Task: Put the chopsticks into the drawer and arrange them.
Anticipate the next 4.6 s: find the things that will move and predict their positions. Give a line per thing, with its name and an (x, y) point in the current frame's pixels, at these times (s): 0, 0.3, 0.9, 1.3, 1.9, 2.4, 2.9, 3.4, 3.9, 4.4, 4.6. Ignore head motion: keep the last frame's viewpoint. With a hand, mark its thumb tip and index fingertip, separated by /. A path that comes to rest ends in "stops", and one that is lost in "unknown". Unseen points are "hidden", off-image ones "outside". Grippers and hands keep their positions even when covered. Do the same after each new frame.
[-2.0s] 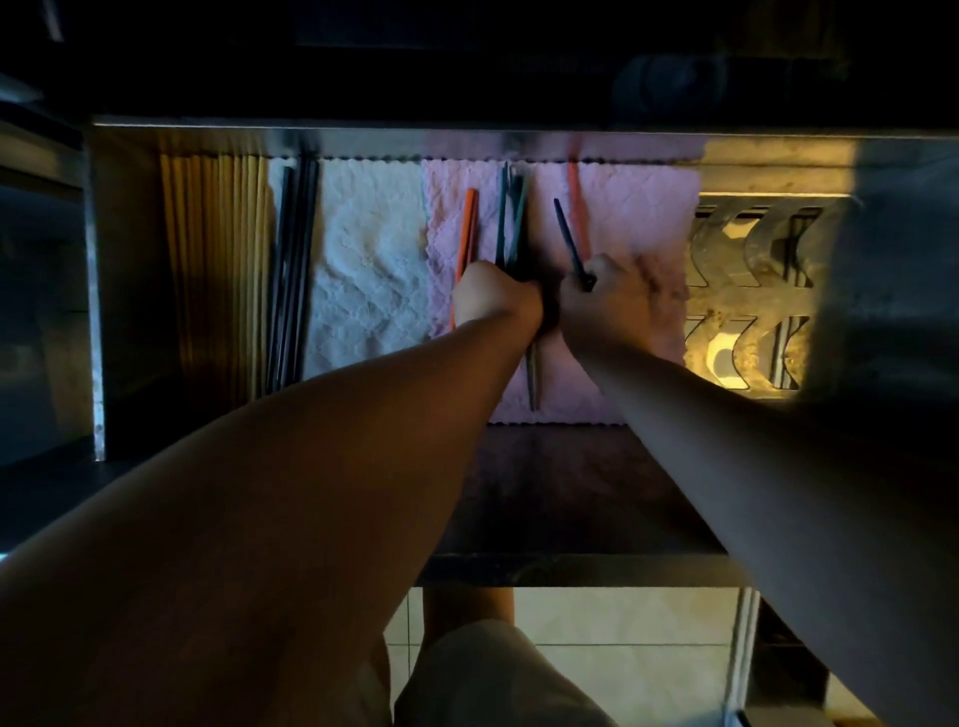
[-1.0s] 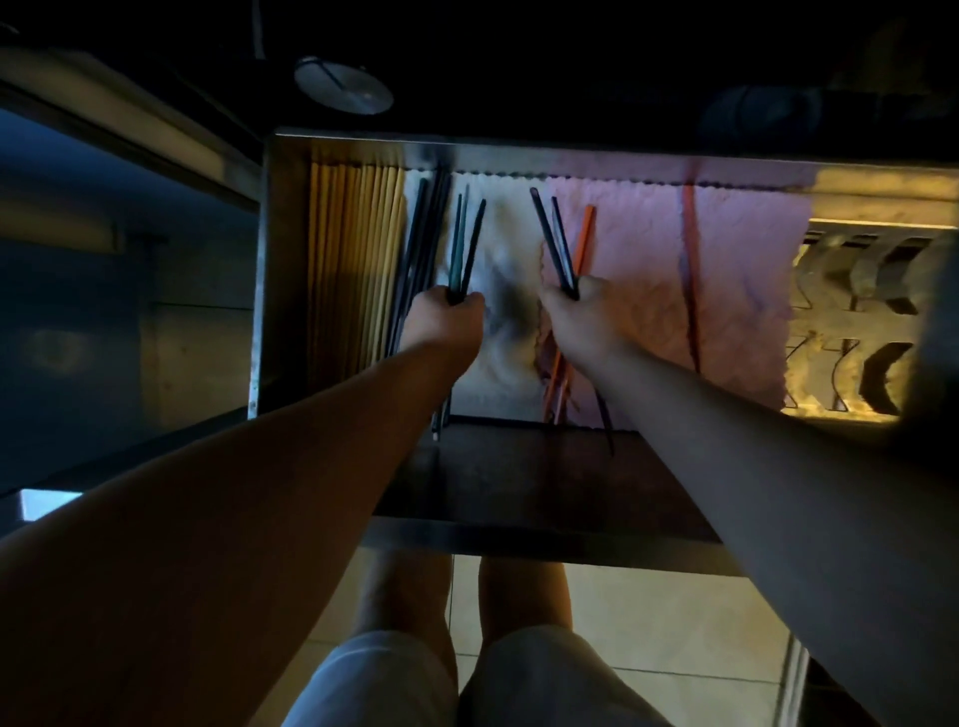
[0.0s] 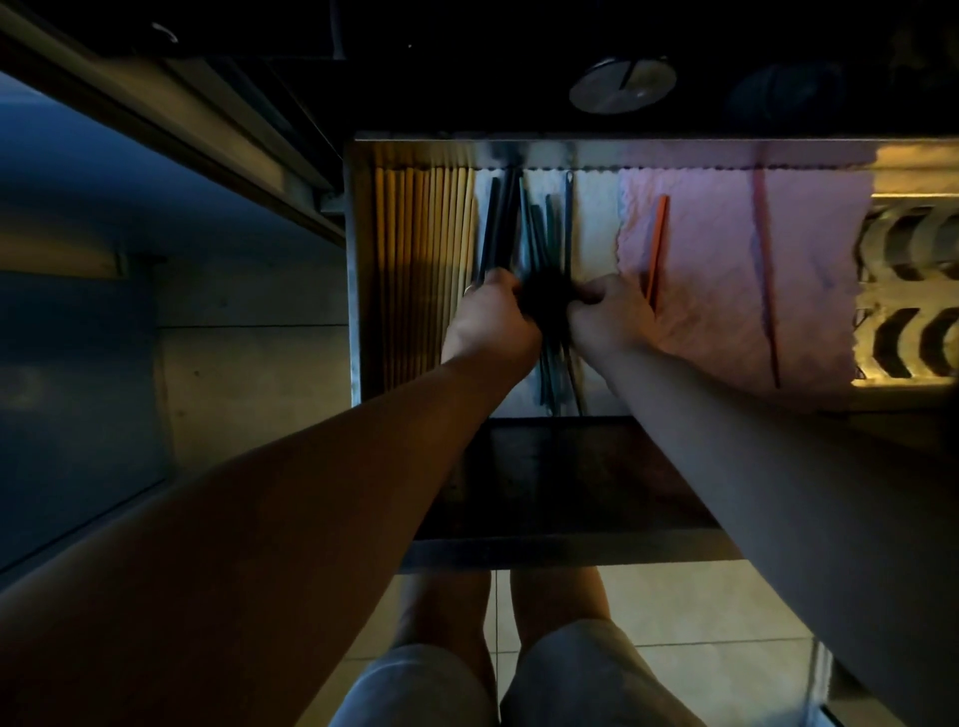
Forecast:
gray chopstick: (569, 294) (574, 291) (571, 280) (569, 279) (600, 284) stops
gray chopstick: (556, 306) hidden hidden hidden hidden (559, 307) (580, 306) stops
left hand: (524, 311)/(516, 278) (518, 333)/(542, 281) (511, 339)/(542, 294) (507, 348)/(528, 309) (507, 373)/(550, 297) (507, 365)/(546, 301) (498, 367)/(548, 300) (500, 357)/(556, 298) (499, 356)/(540, 287) (515, 372)/(569, 306) (518, 375)/(558, 324)
right hand: (564, 292)/(567, 290) (556, 299)/(568, 287) (560, 298)/(565, 292) (559, 291)/(570, 280) (549, 299)/(539, 284) (535, 291)/(544, 287) (549, 281)/(549, 269) (550, 263)/(561, 270) (548, 282)/(545, 293) (582, 292)/(576, 284) (582, 290)/(575, 283)

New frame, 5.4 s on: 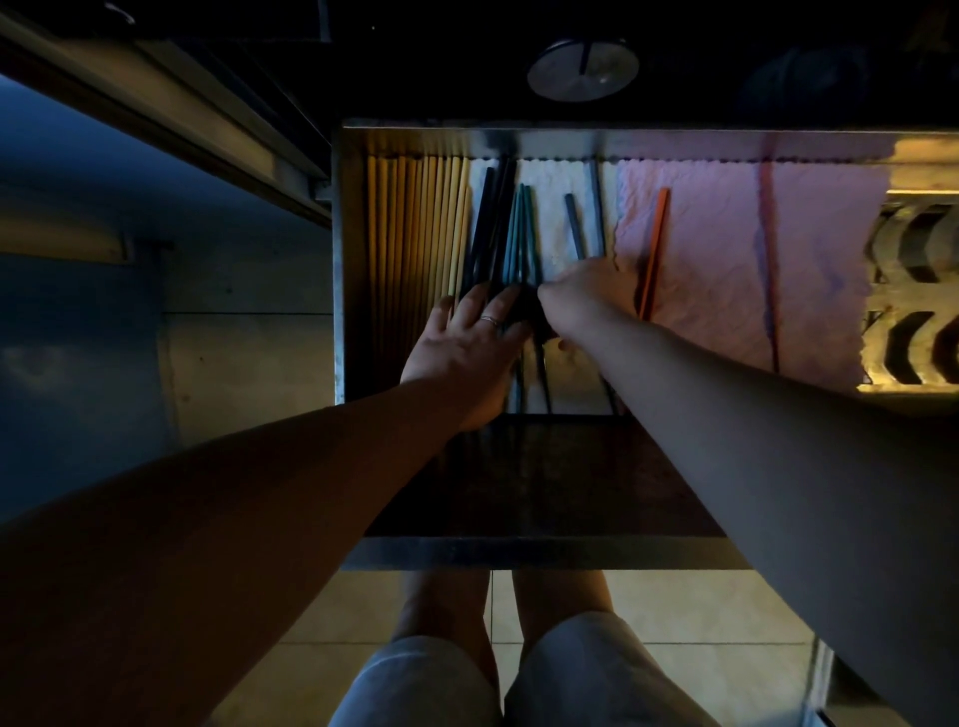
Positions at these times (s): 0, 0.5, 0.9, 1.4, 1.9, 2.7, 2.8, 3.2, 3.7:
gray chopstick: (602, 282) (602, 282) (622, 275) (621, 275) (569, 276) (543, 281) stops
gray chopstick: (589, 303) (589, 303) (591, 302) (567, 305) (541, 300) stops
left hand: (491, 366)/(538, 299) (515, 356)/(555, 300) (559, 348)/(609, 289) (574, 318)/(586, 299) (548, 315)/(564, 309) (509, 329)/(535, 259) (512, 328)/(537, 260) (598, 343)/(599, 310) (663, 325)/(626, 318)
right hand: (544, 289)/(551, 292) (609, 276)/(607, 267) (606, 287)/(611, 284) (611, 281)/(615, 283) (564, 281)/(568, 284) (566, 274)/(547, 279) (573, 277)/(556, 277) (669, 291)/(660, 281) (743, 279)/(753, 265)

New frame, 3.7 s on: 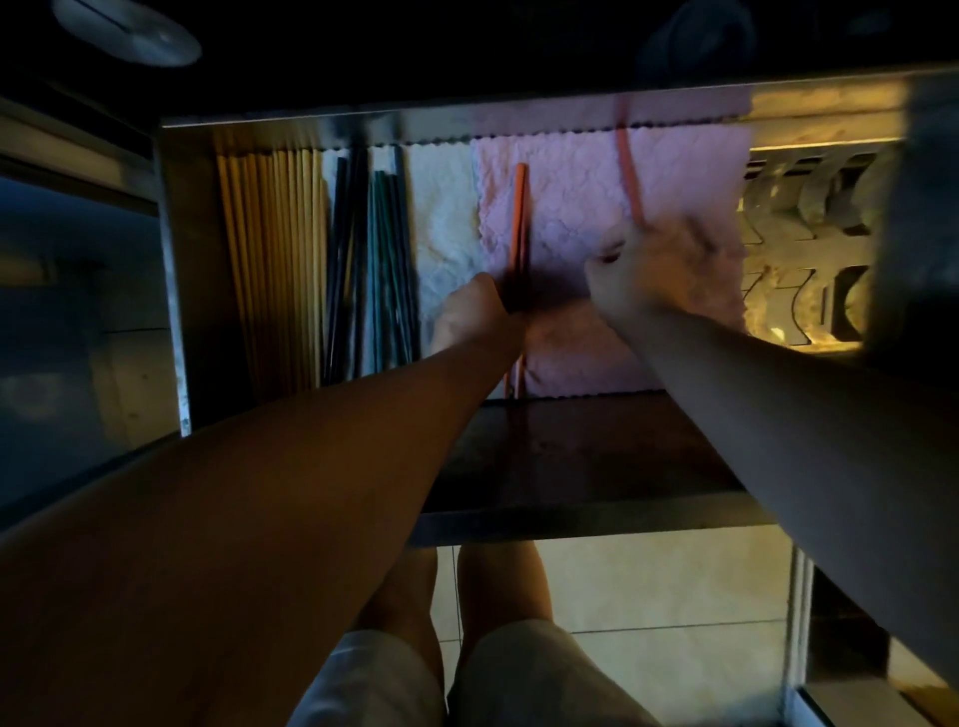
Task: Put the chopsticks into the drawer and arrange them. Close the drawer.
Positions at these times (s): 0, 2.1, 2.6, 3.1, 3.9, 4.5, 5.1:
orange chopstick: (518, 280) (518, 280) (480, 284) (442, 287) (429, 283) stops
red chopstick: (640, 240) (417, 286) stops
red chopstick: (512, 282) (411, 285) stops
left hand: (531, 303)/(501, 298) (401, 332)/(423, 249) unknown
right hand: (598, 249)/(614, 234) (480, 269)/(470, 264) unknown

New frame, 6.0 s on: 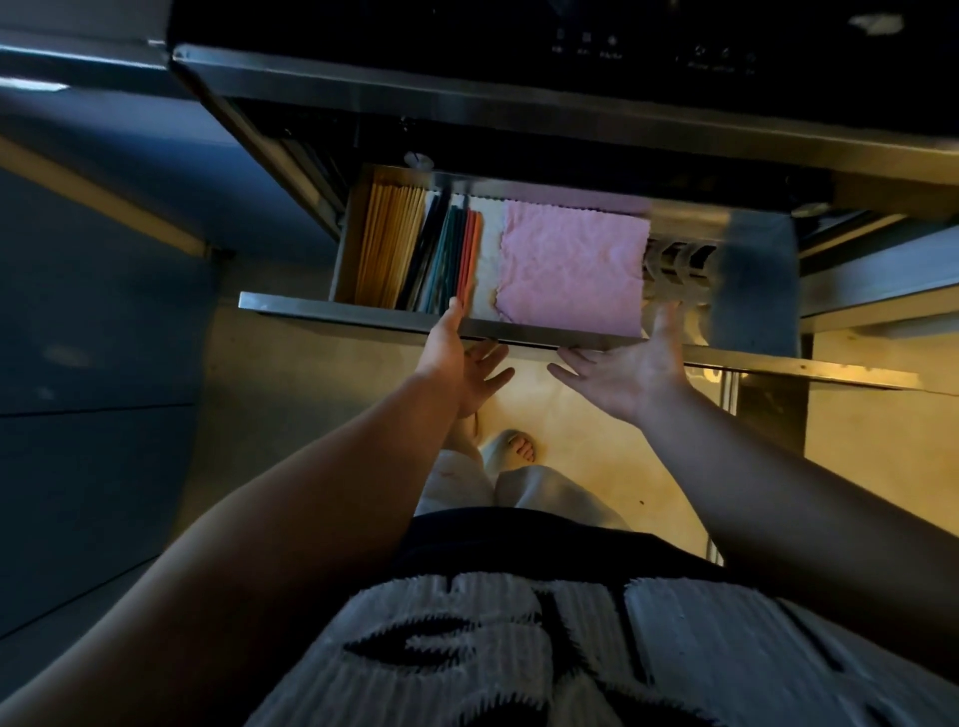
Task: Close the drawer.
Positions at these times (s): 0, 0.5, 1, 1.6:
stainless steel drawer: (572, 282) (579, 235) (592, 216) (583, 202)
left hand: (464, 298)/(489, 322) (462, 184)/(490, 226) (481, 128)/(498, 175) (484, 128)/(496, 163)
right hand: (664, 295)/(597, 316) (668, 207)/(609, 233) (667, 151)/(613, 186) (656, 157)/(615, 176)

